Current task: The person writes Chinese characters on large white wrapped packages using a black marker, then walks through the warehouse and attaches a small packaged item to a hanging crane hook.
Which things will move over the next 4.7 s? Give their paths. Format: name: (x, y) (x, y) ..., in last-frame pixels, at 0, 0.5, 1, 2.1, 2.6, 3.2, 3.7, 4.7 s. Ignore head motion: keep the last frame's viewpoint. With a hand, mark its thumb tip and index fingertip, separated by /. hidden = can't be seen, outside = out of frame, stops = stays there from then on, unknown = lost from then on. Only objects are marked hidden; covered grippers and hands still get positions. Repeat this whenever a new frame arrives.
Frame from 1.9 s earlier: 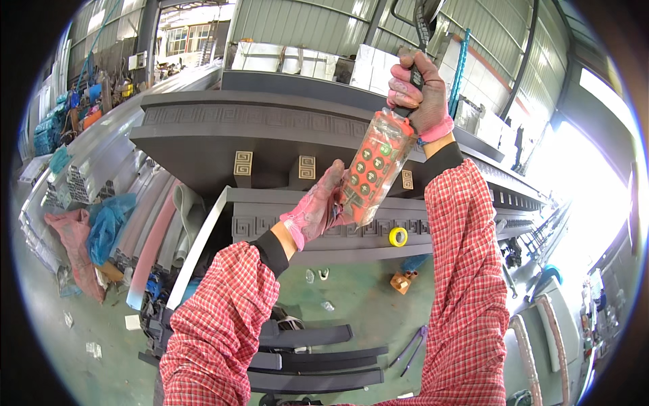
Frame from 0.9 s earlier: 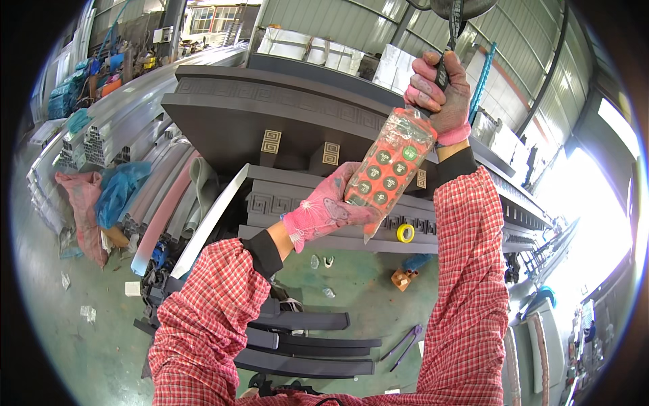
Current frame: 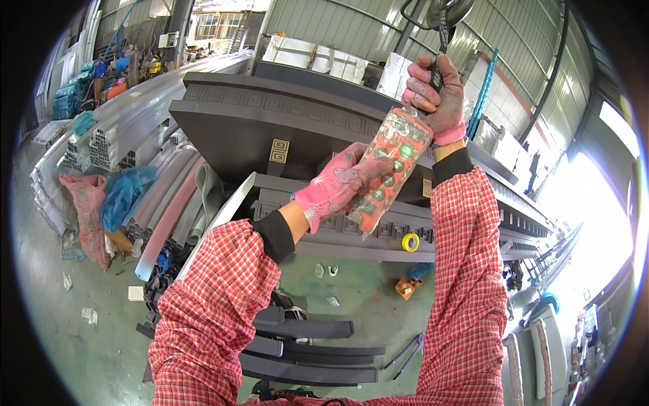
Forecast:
orange remote control in plastic wrap: (390, 172) (389, 170) (385, 170) (343, 160) (299, 162) (243, 206) (227, 330) hidden
left hand: (392, 162)/(384, 162) (388, 160)/(375, 158) (393, 168)/(379, 159) (354, 155)/(345, 148) (305, 153)/(309, 144) (250, 206)/(277, 191) (221, 342)/(292, 299) unknown
right hand: (446, 58)/(427, 63) (444, 58)/(425, 64) (444, 62)/(426, 69) (412, 39)/(387, 44) (363, 7)/(339, 27) outside/(325, 15) unknown

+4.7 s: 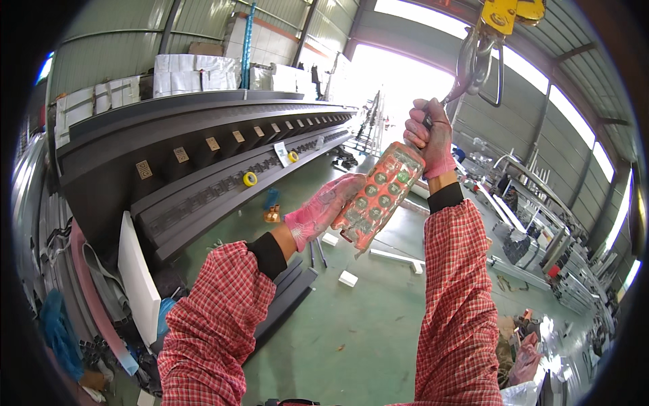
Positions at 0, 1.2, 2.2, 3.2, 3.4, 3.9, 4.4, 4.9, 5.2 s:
orange remote control in plastic wrap: (379, 196) (408, 214) (376, 206) (374, 204) (377, 203) (384, 205) (377, 204) (358, 208) (338, 210)
left hand: (352, 185)/(367, 183) (398, 197)/(404, 200) (370, 191)/(377, 199) (361, 191)/(375, 194) (364, 194)/(376, 194) (372, 196)/(382, 198) (365, 196)/(374, 193) (344, 206)/(352, 199) (318, 208)/(330, 197)
right hand: (434, 99)/(418, 105) (461, 114)/(444, 123) (422, 84)/(404, 96) (425, 87)/(408, 98) (431, 90)/(412, 100) (442, 96)/(425, 105) (434, 89)/(416, 99) (416, 80)/(395, 91) (398, 58)/(372, 73)

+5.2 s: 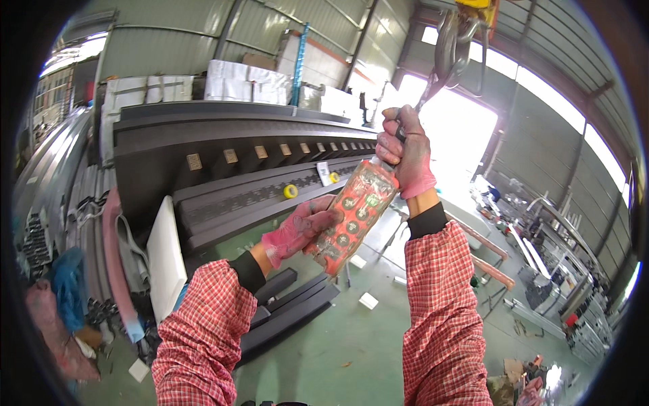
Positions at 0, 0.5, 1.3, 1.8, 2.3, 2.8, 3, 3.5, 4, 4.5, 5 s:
orange remote control in plastic wrap: (353, 216) (320, 208) (170, 229) (35, 271) hidden hidden (25, 257) (51, 199) (80, 162) (99, 138) (117, 131)
left hand: (338, 212)/(350, 207) (299, 210)/(311, 194) (119, 260)/(146, 241) unknown
right hand: (409, 104)/(389, 115) (388, 48)/(357, 64) unknown

